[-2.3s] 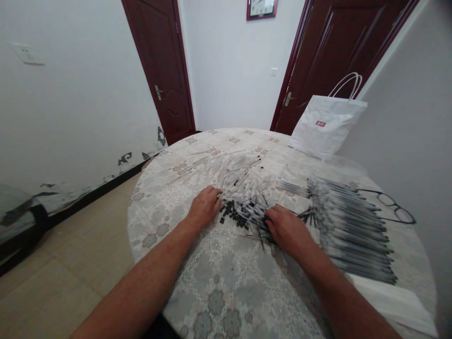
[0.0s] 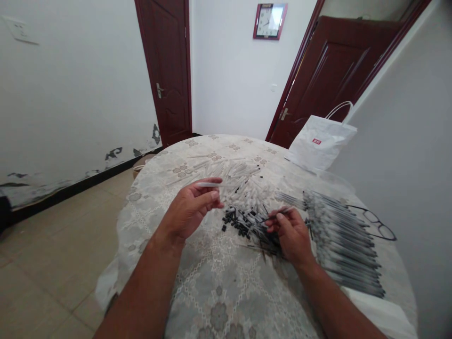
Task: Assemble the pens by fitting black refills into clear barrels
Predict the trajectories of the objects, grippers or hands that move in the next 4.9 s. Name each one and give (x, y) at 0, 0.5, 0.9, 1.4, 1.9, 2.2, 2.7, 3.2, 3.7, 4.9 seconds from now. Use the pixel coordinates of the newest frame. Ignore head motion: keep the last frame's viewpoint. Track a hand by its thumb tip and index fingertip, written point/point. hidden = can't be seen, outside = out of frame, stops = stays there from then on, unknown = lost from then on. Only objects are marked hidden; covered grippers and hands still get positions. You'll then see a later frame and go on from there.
clear pen barrel: (207, 185) (203, 191) (221, 195) (218, 197) (223, 205) (226, 209) (186, 188) (194, 190) (206, 196) (225, 203)
black pen refill: (277, 216) (260, 200) (257, 203) (254, 207) (234, 210) (227, 210) (186, 188) (194, 190) (206, 196) (225, 203)
left hand: (219, 194)/(221, 183) (194, 186)/(197, 186) (212, 191)/(211, 192) (207, 191)/(206, 194) (224, 202)/(223, 205) (224, 203)/(222, 207) (184, 186)/(186, 187) (199, 188)/(196, 190) (212, 193)/(208, 197) (229, 201)/(223, 201)
right hand: (278, 214)/(279, 214) (264, 201)/(265, 200) (263, 208)/(263, 204) (260, 210)/(259, 207) (246, 218)/(241, 207) (232, 229)/(239, 202) (233, 229)/(228, 224) (228, 232)/(226, 232) (231, 234)/(228, 235) (241, 213)/(241, 210)

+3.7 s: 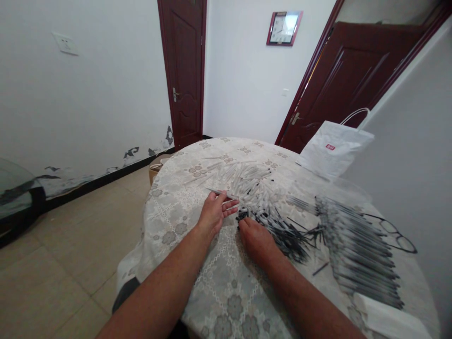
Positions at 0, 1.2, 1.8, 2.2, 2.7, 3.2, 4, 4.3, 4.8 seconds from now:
clear pen barrel: (222, 194) (241, 201) (243, 204) (243, 204) (241, 205) (242, 205) (243, 204) (246, 205) (249, 204)
black pen refill: (222, 194) (241, 201) (243, 204) (243, 204) (241, 205) (242, 205) (243, 204) (246, 205) (249, 204)
left hand: (229, 191)/(224, 195) (245, 200)/(239, 199) (246, 202)/(241, 202) (246, 202)/(241, 201) (246, 203)/(241, 203) (247, 203)/(241, 203) (247, 203)/(242, 202) (245, 200)/(245, 205) (243, 199)/(245, 205)
right hand: (245, 232)/(241, 232) (256, 212)/(255, 209) (260, 210)/(255, 220) (258, 214)/(257, 213) (257, 215)/(257, 213) (257, 216)/(257, 212) (259, 215)/(256, 220) (262, 214)/(259, 224) (263, 215)/(258, 211)

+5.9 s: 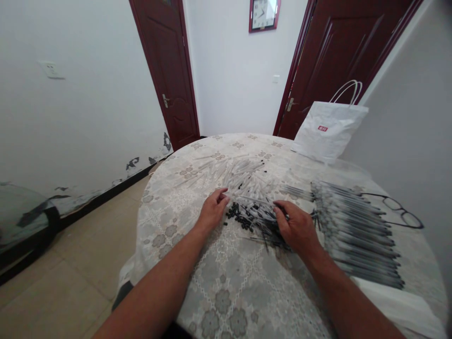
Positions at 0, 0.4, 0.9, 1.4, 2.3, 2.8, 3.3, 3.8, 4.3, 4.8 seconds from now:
clear pen barrel: (260, 201) (259, 201) (257, 202) (258, 203) (254, 206) (253, 206) (251, 207) (250, 206) (252, 212) hidden
black pen refill: (260, 201) (259, 201) (257, 202) (258, 203) (254, 206) (253, 206) (251, 207) (250, 206) (252, 212) hidden
clear pen cap: (225, 194) (225, 196) (224, 195) (223, 196) (227, 196) (231, 198) (233, 201) (234, 199) (243, 210) hidden
left hand: (229, 199)/(229, 194) (227, 200)/(227, 199) (230, 198)/(227, 197) (228, 198)/(224, 199) (226, 195)/(225, 192) (231, 198)/(229, 196) (231, 200)/(230, 198) (231, 197)/(230, 196) (244, 213)/(243, 210) (230, 200)/(231, 204)
right hand: (277, 210)/(273, 204) (276, 211)/(272, 205) (275, 212)/(271, 206) (274, 212)/(270, 206) (268, 215)/(265, 209) (267, 216)/(264, 209) (265, 214)/(263, 214) (264, 212)/(260, 213) (262, 218)/(263, 220) (296, 192)/(293, 193)

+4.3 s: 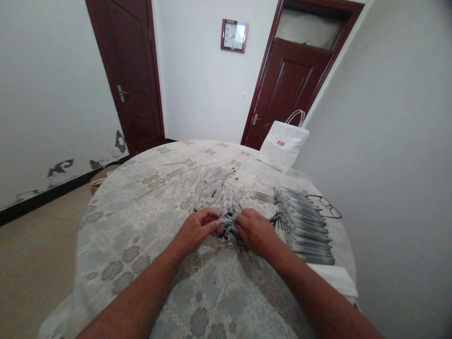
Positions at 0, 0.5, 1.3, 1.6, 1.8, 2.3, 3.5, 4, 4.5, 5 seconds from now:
black pen refill: hidden hidden hidden hidden hidden hidden (256, 220) (256, 216) (249, 211) (246, 208)
left hand: (223, 223)/(220, 220) (207, 211)/(207, 215) (206, 211)/(206, 213) (204, 210)/(203, 212) (205, 212)/(206, 212) (182, 207)/(184, 203) (195, 219)/(194, 215) (192, 218)/(191, 215) (208, 213)/(207, 212) (210, 216)/(208, 215)
right hand: (238, 225)/(239, 227) (264, 199)/(262, 199) (262, 199)/(260, 200) (263, 199)/(262, 199) (257, 208)/(256, 207) (241, 238)/(243, 238) (260, 212)/(260, 214) (257, 213)/(261, 204) (264, 207)/(263, 204) (267, 206)/(264, 205)

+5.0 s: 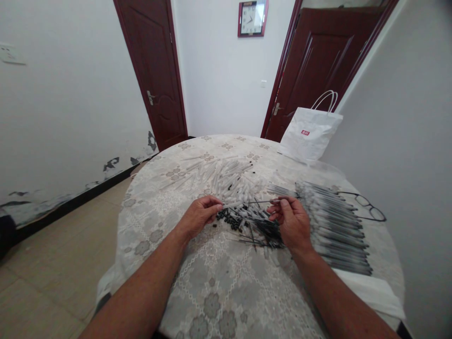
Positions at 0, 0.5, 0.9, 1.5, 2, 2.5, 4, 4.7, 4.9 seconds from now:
clear pen barrel: (222, 205) (226, 207) (230, 211) (212, 201) (195, 193) (214, 197) (218, 204) stops
black pen refill: (260, 202) (254, 204) (239, 216) (214, 202) (195, 193) (214, 197) (218, 204) stops
left hand: (222, 207)/(221, 206) (224, 209)/(223, 209) (223, 205)/(223, 200) (207, 193)/(212, 197) (196, 188)/(199, 192) (213, 196)/(214, 197) (220, 203)/(224, 202) stops
right hand: (283, 200)/(280, 199) (277, 203)/(273, 202) (248, 224)/(246, 222) (227, 212)/(229, 213) (219, 228)/(217, 228) (233, 209)/(234, 205) (235, 210)/(234, 214) (239, 208)/(233, 218) (234, 211)/(235, 208)

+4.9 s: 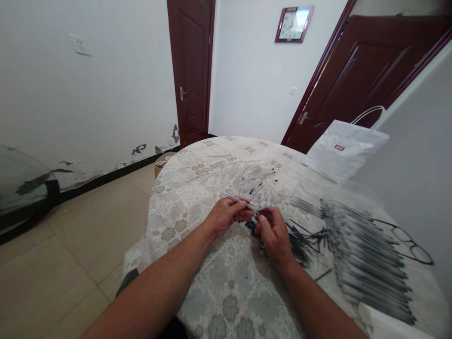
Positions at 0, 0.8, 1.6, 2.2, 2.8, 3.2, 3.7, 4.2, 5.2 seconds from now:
clear pen barrel: (245, 204) (247, 207) (250, 205) (275, 207) (276, 210) (271, 213) (270, 213) (268, 215) (262, 216)
black pen refill: (245, 204) (247, 207) (250, 205) (275, 207) (276, 210) (271, 213) (270, 213) (268, 215) (262, 216)
clear pen cap: hidden hidden hidden hidden hidden (236, 202) (247, 204) stops
left hand: (247, 203)/(249, 203) (248, 205)/(251, 205) (243, 199)/(244, 199) (237, 209)/(240, 204) (233, 210)/(236, 207) (236, 205)/(238, 204) (249, 205)/(249, 205) (251, 207)/(251, 207) (247, 205)/(250, 205)
right hand: (262, 216)/(261, 213) (262, 216)/(260, 217) (264, 215)/(260, 212) (296, 214)/(293, 211) (296, 220)/(293, 215) (292, 223)/(288, 217) (289, 224)/(285, 218) (286, 227)/(282, 220) (275, 224)/(273, 226)

